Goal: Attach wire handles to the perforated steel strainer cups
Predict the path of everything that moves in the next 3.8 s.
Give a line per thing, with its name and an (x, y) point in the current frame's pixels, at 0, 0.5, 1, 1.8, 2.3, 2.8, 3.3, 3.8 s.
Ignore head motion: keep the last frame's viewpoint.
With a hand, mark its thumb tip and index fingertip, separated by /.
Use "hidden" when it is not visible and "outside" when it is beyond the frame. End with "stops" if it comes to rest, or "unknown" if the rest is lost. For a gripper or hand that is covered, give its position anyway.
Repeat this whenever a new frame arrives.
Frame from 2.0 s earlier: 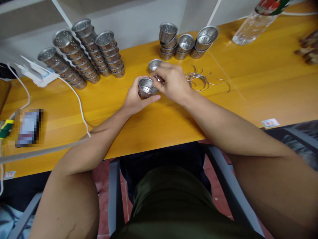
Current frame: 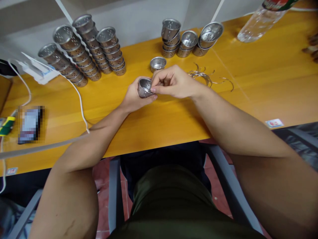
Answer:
perforated steel strainer cup: (145, 88) (146, 85) (142, 80) (191, 33) stops
perforated steel strainer cup: hidden hidden (161, 80) (161, 80) (161, 80) (147, 83) (142, 78) (143, 74)
curved wire handle: (148, 90) (148, 84) (143, 84) hidden hidden hidden hidden hidden
left hand: (157, 99)/(149, 83) (157, 94)/(147, 78) (153, 90)/(144, 71) (151, 91)/(145, 76) (150, 92)/(145, 76) (154, 96)/(146, 72) (149, 88)/(139, 68) (148, 85)/(138, 68)
right hand: (147, 98)/(153, 91) (148, 87)/(152, 81) (145, 94)/(146, 88) (190, 41)/(195, 37) (177, 64)/(172, 57) (149, 80)/(151, 76) (172, 85)/(175, 83) (172, 86)/(173, 83)

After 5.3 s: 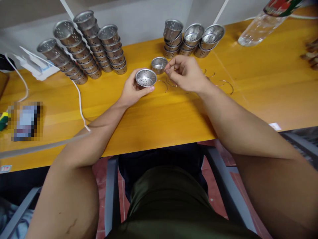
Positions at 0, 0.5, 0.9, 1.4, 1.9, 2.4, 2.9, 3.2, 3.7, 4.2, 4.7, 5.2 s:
perforated steel strainer cup: (146, 79) (150, 86) (153, 88) (147, 86) (149, 88) (148, 87) (147, 82) (146, 83) (172, 51) (182, 60) stops
perforated steel strainer cup: (159, 65) (159, 65) (159, 65) (159, 65) (159, 65) (159, 65) (159, 65) (159, 65) (159, 65) (159, 65) (159, 65) (146, 79)
curved wire handle: (165, 72) (155, 80) (152, 88) (150, 86) (152, 90) (151, 90) (146, 85) (146, 86) hidden hidden hidden hidden
left hand: (151, 92)/(146, 71) (154, 101)/(153, 78) (159, 103)/(156, 78) (158, 92)/(152, 84) (158, 100)/(153, 82) (158, 98)/(152, 81) (154, 93)/(147, 74) (154, 94)/(148, 75) (154, 91)/(148, 71) (153, 92)/(149, 78) (152, 91)/(149, 77) (151, 91)/(141, 67)
right hand: (156, 74)/(164, 74) (148, 79)/(158, 79) (147, 80)/(153, 78) (149, 86)/(153, 86) (154, 94)/(157, 90) (153, 94)/(155, 88) (154, 80)/(156, 81) (150, 93)/(153, 89) (167, 69)/(174, 65) (180, 68)/(183, 64) (164, 71)/(160, 63) (153, 84)/(148, 80)

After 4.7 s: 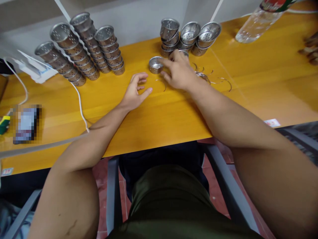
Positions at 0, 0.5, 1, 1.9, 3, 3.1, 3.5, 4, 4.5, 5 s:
perforated steel strainer cup: (156, 65) (144, 79) (144, 79) (145, 82) (146, 84) (145, 84) (147, 84) (147, 88) stops
curved wire handle: (163, 84) (162, 84) (162, 84) (164, 89) (154, 77) (153, 77) (152, 78) (150, 86) (150, 90) (150, 92)
left hand: (150, 91)/(147, 77) (150, 91)/(139, 68) (151, 91)/(141, 69) (154, 95)/(144, 73) (155, 96)/(145, 74) (155, 96)/(145, 75) (157, 99)/(147, 74) (155, 97)/(150, 82) (155, 101)/(150, 84) (157, 100)/(150, 84)
right hand: (162, 71)/(158, 63) (151, 84)/(146, 80) (164, 84)/(161, 85) (166, 94)/(167, 94) (148, 78)/(148, 78) (148, 79)/(147, 78) (148, 82)/(147, 76) (144, 83)/(149, 85) (152, 90)/(153, 88) (150, 80)/(155, 86)

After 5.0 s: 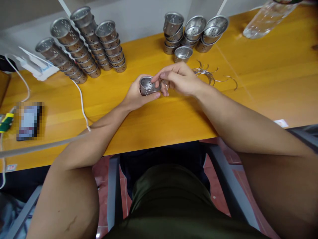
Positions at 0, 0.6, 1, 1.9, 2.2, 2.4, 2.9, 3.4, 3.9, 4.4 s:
perforated steel strainer cup: (148, 86) (149, 87) (147, 85) (149, 87) (149, 87) (148, 86) (149, 87) (146, 83) (144, 82) (159, 60)
curved wire handle: (152, 90) (153, 87) (152, 85) (152, 89) (152, 89) (151, 89) (152, 89) (146, 83) (145, 85) hidden
left hand: (159, 98)/(152, 82) (162, 98)/(158, 87) (159, 90)/(153, 84) (159, 100)/(153, 84) (159, 99)/(152, 83) (159, 98)/(151, 82) (158, 99)/(152, 82) (156, 91)/(148, 77) (155, 92)/(147, 75) (155, 91)/(146, 69)
right hand: (152, 78)/(157, 83) (154, 86)/(150, 83) (149, 85)/(148, 83) (152, 92)/(158, 87) (152, 93)/(157, 87) (151, 94)/(157, 88) (155, 92)/(158, 88) (156, 77)/(153, 73) (153, 93)/(146, 81) (162, 76)/(163, 72)

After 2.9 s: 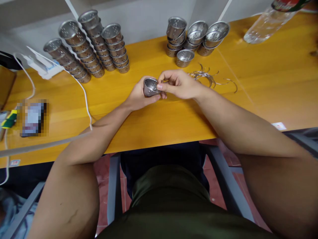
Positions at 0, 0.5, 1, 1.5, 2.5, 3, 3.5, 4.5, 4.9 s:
perforated steel strainer cup: (151, 88) (148, 83) (146, 83) (162, 62) (179, 54) (186, 50) stops
stack of steel strainer cups: (116, 48) (116, 48) (116, 48) (116, 48) (116, 48) (116, 50) (137, 57) (129, 66) (130, 67)
curved wire handle: (154, 90) (149, 84) (147, 86) hidden hidden hidden hidden hidden hidden
left hand: (159, 100)/(154, 83) (158, 92)/(151, 78) (157, 92)/(149, 76) (157, 92)/(149, 70) (144, 84)/(137, 71) (144, 83)/(134, 70) (149, 76)/(131, 62) (137, 69)/(126, 66) (139, 69)/(127, 66)
right hand: (157, 93)/(160, 89) (159, 78)/(156, 74) (155, 93)/(149, 82) (164, 77)/(165, 74) (156, 66)/(160, 39) (106, 52)/(111, 36) (128, 48)/(149, 47) (150, 87)/(160, 77) (148, 86)/(155, 78)

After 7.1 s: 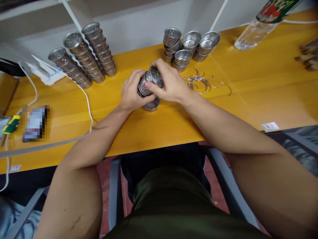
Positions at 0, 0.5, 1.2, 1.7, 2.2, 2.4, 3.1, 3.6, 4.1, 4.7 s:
stack of steel strainer cups: (147, 83) (147, 84) (131, 75) (135, 79) (139, 82) (135, 81) (127, 71) (135, 70) (139, 61) (134, 59)
perforated steel strainer cup: (155, 82) (155, 82) (155, 82) (155, 82) (155, 82) (155, 82) (155, 82) (155, 82) (155, 82) (140, 90)
perforated steel strainer cup: (156, 76) (157, 75) (169, 77) (169, 99) stops
perforated steel strainer cup: hidden hidden (131, 68) (136, 72) (148, 78) (161, 66) (161, 77) (156, 85) stops
left hand: (157, 96)/(148, 75) (156, 97)/(151, 73) (137, 76)/(132, 65) (136, 75)/(134, 72) (152, 93)/(143, 72) (148, 86)/(132, 67) (136, 74)/(121, 61) (139, 78)/(129, 63) (139, 81)/(130, 69) (144, 98)/(144, 79)
right hand: (140, 89)/(143, 72) (147, 83)/(145, 72) (161, 85)/(158, 74) (159, 104)/(165, 91) (142, 88)/(141, 68) (154, 76)/(153, 57) (153, 87)/(152, 69) (148, 82)/(147, 56) (137, 71)/(141, 54) (154, 61)/(149, 59)

